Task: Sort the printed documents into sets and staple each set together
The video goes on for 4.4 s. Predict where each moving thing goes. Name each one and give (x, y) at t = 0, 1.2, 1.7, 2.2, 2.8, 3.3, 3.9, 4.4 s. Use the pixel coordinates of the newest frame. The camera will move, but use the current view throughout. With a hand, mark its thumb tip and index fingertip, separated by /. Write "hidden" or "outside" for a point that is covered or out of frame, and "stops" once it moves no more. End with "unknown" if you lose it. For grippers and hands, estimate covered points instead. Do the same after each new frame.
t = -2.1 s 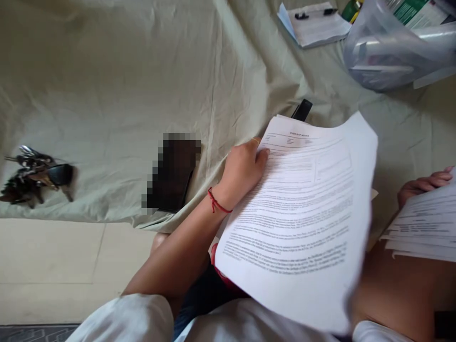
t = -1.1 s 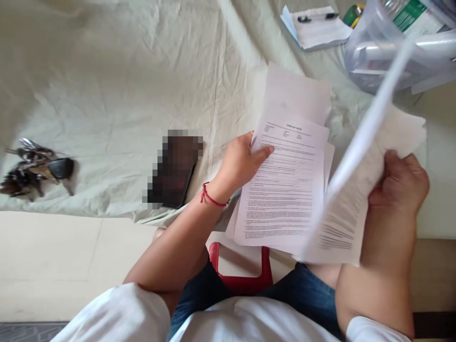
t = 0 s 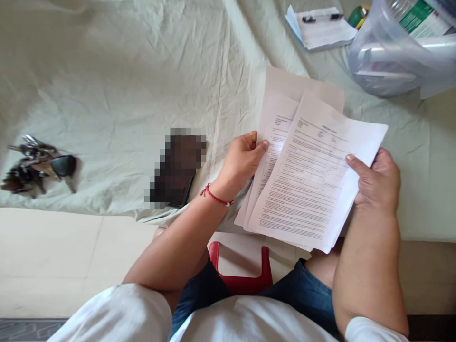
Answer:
stack of printed documents: (313, 176) (322, 167) (313, 169) (316, 164) (320, 164) (316, 166) (317, 160) (313, 164)
left hand: (275, 140)/(270, 146) (271, 143)/(271, 154) (274, 148)/(256, 152) (254, 130)/(250, 146) (252, 138)/(250, 129) (258, 141)/(259, 152) stops
right hand: (344, 157)/(360, 148) (364, 154)/(375, 140) (353, 153)/(360, 144) (351, 155)/(363, 141) (362, 151)/(374, 140) (356, 153)/(365, 141) (360, 151)/(370, 141) (352, 152)/(364, 140)

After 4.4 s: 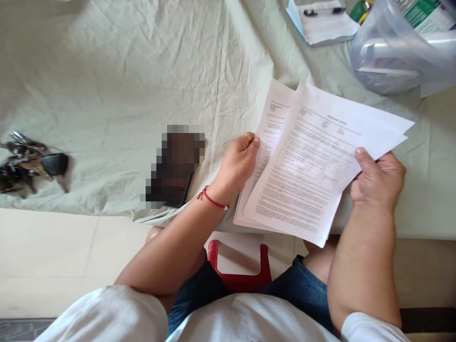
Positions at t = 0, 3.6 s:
stack of printed documents: (313, 163) (302, 169)
left hand: (258, 139)/(258, 150) (282, 145)/(271, 149)
right hand: (353, 151)/(366, 139) (350, 145)/(353, 147)

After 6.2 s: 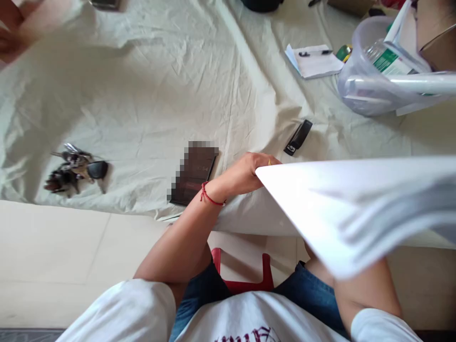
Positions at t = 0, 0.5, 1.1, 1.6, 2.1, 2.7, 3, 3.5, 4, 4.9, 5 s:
stack of printed documents: (356, 199) (366, 130) (334, 119) (308, 158) (301, 190) (306, 205) (305, 204) (302, 206) (295, 224) (290, 228) (290, 228)
black stapler: (298, 138) (298, 138) (298, 138) (298, 138) (298, 138) (298, 138) (298, 138) (298, 138) (298, 138) (282, 152) (281, 152)

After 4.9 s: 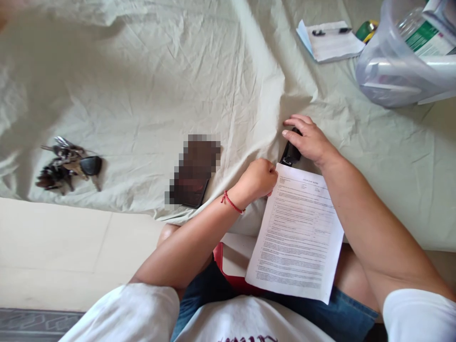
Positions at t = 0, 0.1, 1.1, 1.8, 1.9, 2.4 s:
stack of printed documents: (298, 233) (298, 233) (296, 234) (297, 236) (296, 235) (289, 224)
black stapler: (291, 148) (291, 148) (284, 147) (283, 148) (282, 148) (295, 137)
left hand: (271, 175)/(273, 184) (270, 176)/(273, 185) (269, 178)/(274, 186) (270, 177)/(273, 185) (270, 177)/(273, 186) (283, 176)/(277, 186)
right hand: (281, 135)/(279, 125) (280, 135)/(278, 126) (267, 125)/(271, 118) (270, 127)/(271, 122) (271, 127)/(273, 119) (322, 86)/(315, 93)

